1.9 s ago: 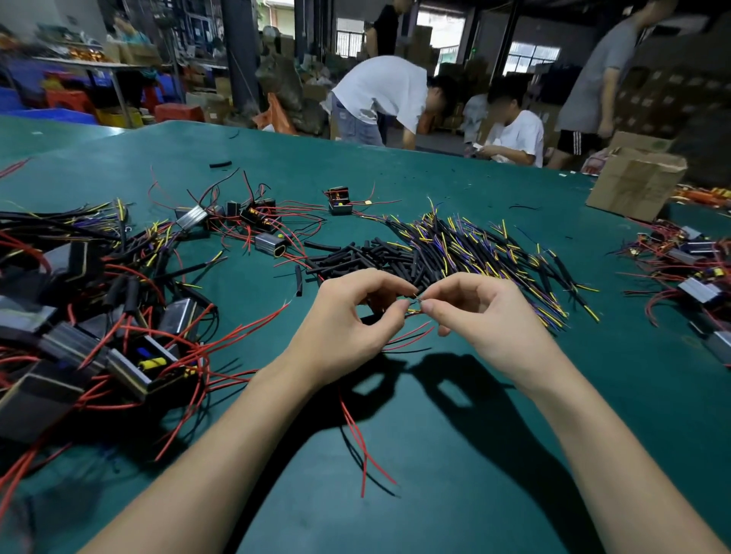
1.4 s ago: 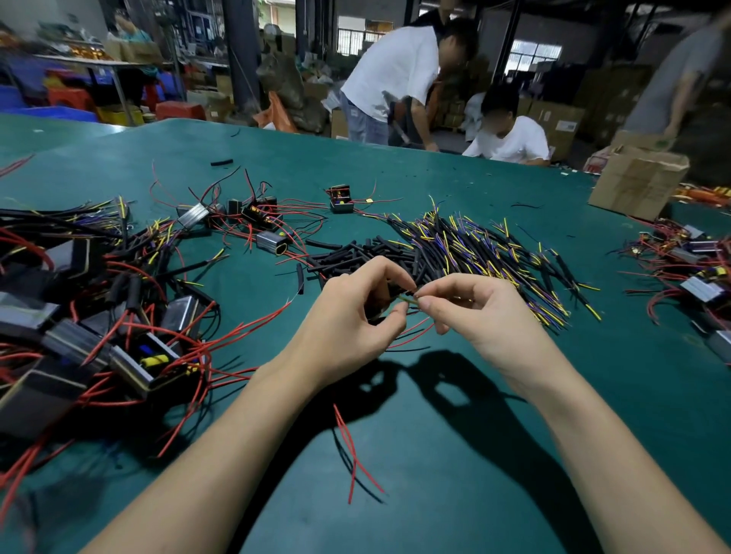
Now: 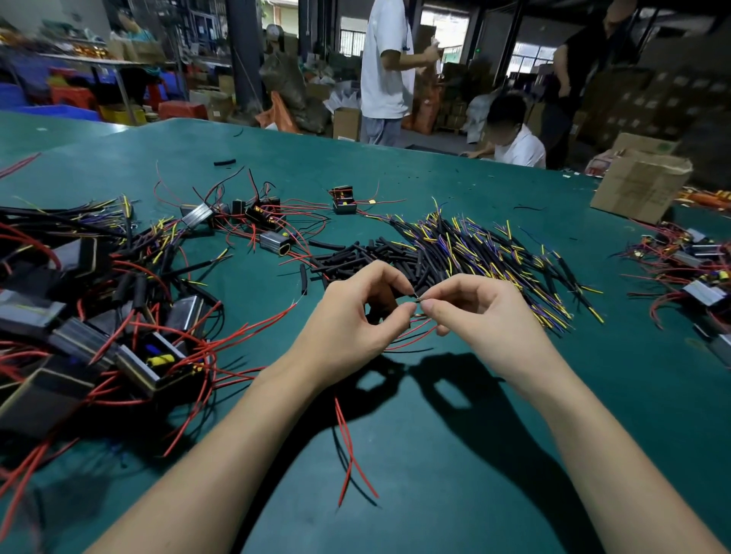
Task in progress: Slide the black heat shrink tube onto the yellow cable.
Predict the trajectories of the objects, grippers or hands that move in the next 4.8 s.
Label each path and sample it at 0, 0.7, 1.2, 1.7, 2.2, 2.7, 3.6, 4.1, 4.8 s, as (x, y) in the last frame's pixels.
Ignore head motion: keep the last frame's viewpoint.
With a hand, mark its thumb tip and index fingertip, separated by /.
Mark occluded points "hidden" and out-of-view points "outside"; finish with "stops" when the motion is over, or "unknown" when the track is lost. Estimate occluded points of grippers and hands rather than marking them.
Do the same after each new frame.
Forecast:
black module with red wires: (377, 308) (375, 310) (386, 324) (390, 330) (397, 341) (385, 326) (363, 309) (374, 322) (370, 315)
black cable with yellow and purple wires: (457, 306) (454, 315) (446, 323) (471, 343) (470, 348) (570, 414) (555, 371) (557, 374) (558, 378)
black heat shrink tube: hidden (396, 330) hidden hidden hidden hidden (381, 341) stops
left hand: (413, 304)/(411, 295) (405, 296)/(409, 311) (421, 320)/(423, 315) (418, 325)/(426, 318) (427, 334)/(420, 334) (428, 332)/(428, 333) (396, 309)/(388, 319) (404, 322)/(396, 328) (402, 312)/(398, 320)
right hand: (421, 305)/(420, 307) (421, 306)/(421, 312) (431, 315)/(429, 325) (435, 325)/(442, 343) (435, 330)/(440, 340) (438, 335)/(441, 339) (401, 307)/(402, 315) (412, 320)/(411, 324) (404, 311)/(402, 311)

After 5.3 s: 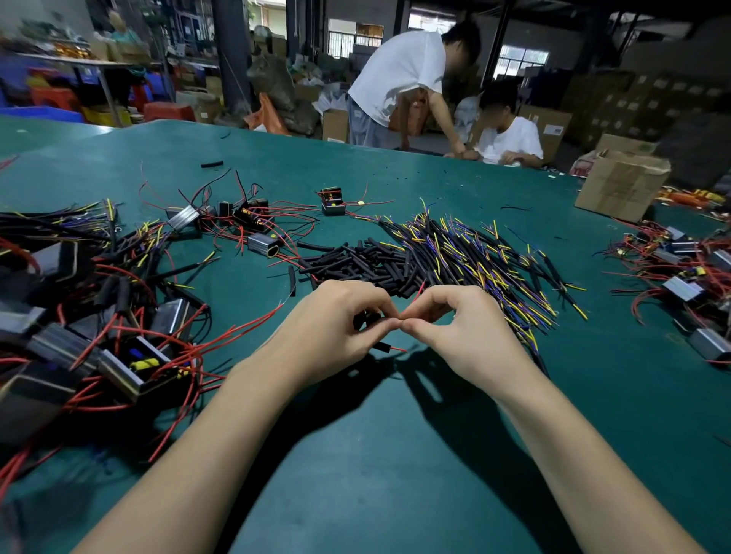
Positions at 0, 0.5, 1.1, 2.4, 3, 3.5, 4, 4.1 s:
black module with red wires: (363, 321) (353, 310) (316, 366) (319, 364) (311, 370) (354, 312) (357, 316) (310, 376)
black cable with yellow and purple wires: (537, 363) (545, 380) (541, 366) (426, 315) (430, 301) (455, 348) (448, 342) (449, 345)
black heat shrink tube: (382, 346) (375, 340) (374, 328) (367, 322) (377, 338) hidden hidden hidden
left hand: (400, 319)/(398, 320) (393, 309)/(391, 326) (391, 295)/(396, 309) (383, 302)/(387, 314) (383, 319)/(381, 306) (373, 310)/(385, 309) (383, 312)/(384, 316) (389, 318)/(382, 311)
right hand: (399, 324)/(399, 324) (404, 316)/(405, 320) (404, 309)/(401, 311) (405, 305)/(400, 306) (402, 300)/(400, 282) (402, 298)/(399, 316) (402, 301)/(409, 318) (402, 306)/(407, 322)

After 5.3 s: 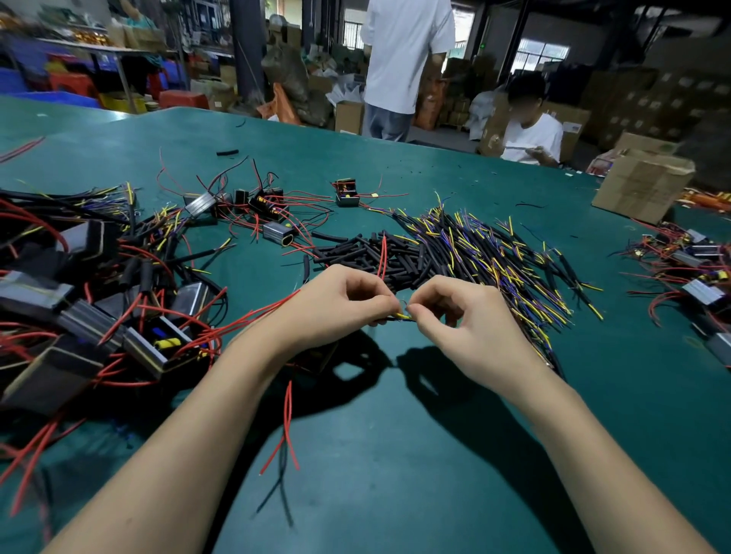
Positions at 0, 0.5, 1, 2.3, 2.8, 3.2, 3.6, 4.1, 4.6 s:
black module with red wires: (311, 363) (310, 360) (308, 358) (384, 305) (379, 308) (391, 312) (395, 309) (386, 299) (382, 302)
left hand: (397, 303)/(397, 318) (398, 313)/(399, 308) (399, 306)/(394, 314) (403, 304)/(400, 303) (403, 312)/(403, 313) (415, 308)/(406, 297) (410, 305)/(399, 311) (406, 300)/(408, 308) (408, 303)/(404, 302)
right hand: (411, 309)/(409, 315) (406, 311)/(403, 318) (403, 312)/(401, 318) (412, 307)/(414, 314) (413, 310)/(412, 315) (413, 309)/(412, 317) (417, 305)/(418, 315) (428, 297)/(428, 308) (416, 309)/(409, 305)

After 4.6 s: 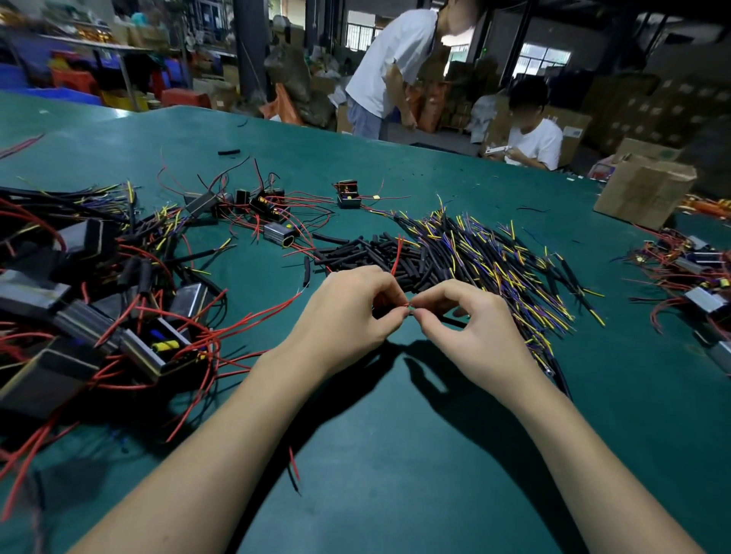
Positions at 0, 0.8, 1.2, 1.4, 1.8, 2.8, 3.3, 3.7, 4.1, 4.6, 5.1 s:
black module with red wires: (383, 306) (386, 310) (388, 311) (383, 316) (381, 308) (324, 360) (370, 304) (333, 357) (331, 361) (368, 313) (378, 316)
black cable with yellow and purple wires: (452, 322) (454, 317) (454, 317) (443, 326) (442, 323) (458, 315) (459, 309) (459, 319) (447, 321) (454, 324) (460, 324)
black heat shrink tube: hidden hidden hidden hidden hidden (393, 327) (411, 305) (390, 313) (391, 316) (404, 319) (411, 318)
left hand: (409, 307)/(406, 306) (416, 311)/(412, 310) (413, 316)/(411, 317) (409, 325)/(407, 324) (406, 313)/(408, 318) (397, 314)/(395, 320) (405, 302)/(406, 307) (387, 307)/(381, 314) (386, 310)/(383, 316) (399, 319)/(400, 320) (410, 315)/(420, 309)
right hand: (417, 313)/(410, 309) (414, 310)/(418, 319) (415, 313)/(418, 322) (411, 317)/(413, 323) (411, 315)/(406, 318) (422, 309)/(421, 313) (427, 309)/(421, 307) (421, 319)/(423, 322) (403, 313)/(411, 328) (416, 327)/(424, 322) (427, 317)/(425, 324)

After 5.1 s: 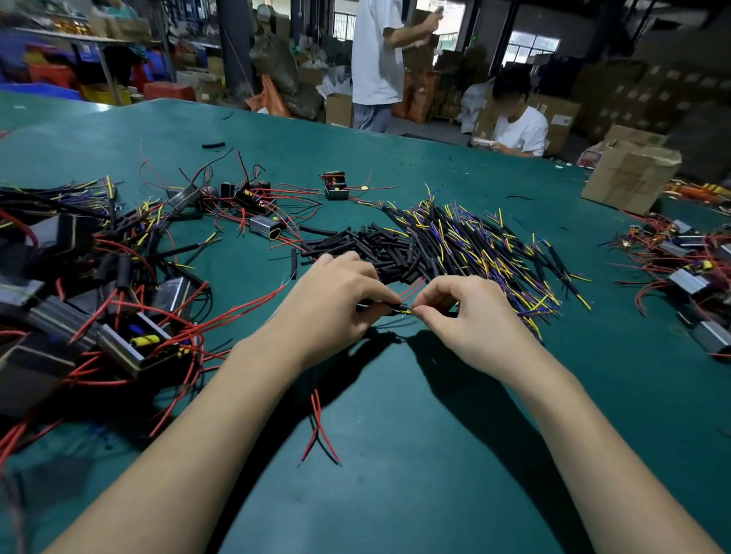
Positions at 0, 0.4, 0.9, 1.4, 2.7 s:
black module with red wires: (365, 306) (367, 307) (359, 297) (351, 294) (352, 301)
black cable with yellow and purple wires: (448, 312) (447, 306) (454, 302) (438, 296) (448, 298)
black heat shrink tube: (399, 307) (401, 306) (401, 302) (372, 294) (372, 295)
left hand: (397, 304)/(408, 298) (396, 306)/(408, 299) (391, 299)/(395, 297) (379, 300)/(376, 292) (382, 312)/(386, 248)
right hand: (414, 306)/(413, 313) (413, 305)/(411, 303) (418, 301)/(420, 311) (428, 289)/(429, 307) (417, 296)/(420, 301)

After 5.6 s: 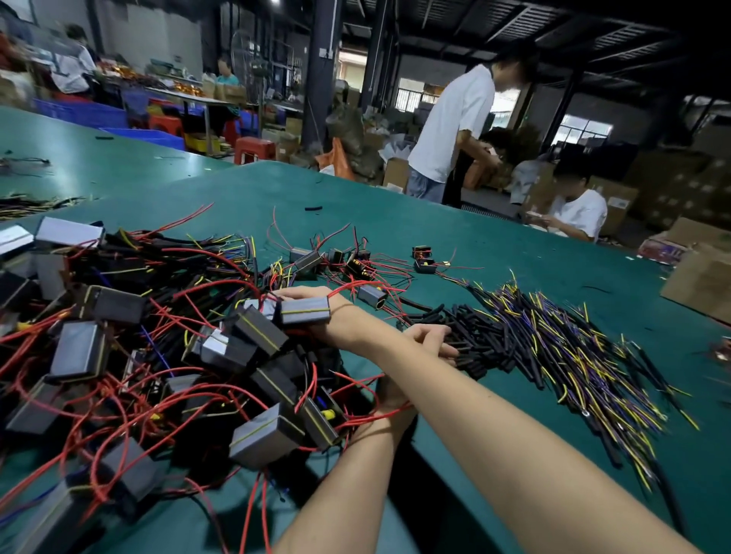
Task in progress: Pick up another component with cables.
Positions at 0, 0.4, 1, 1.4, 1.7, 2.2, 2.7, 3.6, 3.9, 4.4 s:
small gray module with red and black wires: (354, 268) (354, 268) (371, 275) (379, 310) (378, 300) (394, 310) (399, 288) (499, 311) (519, 370) (509, 390)

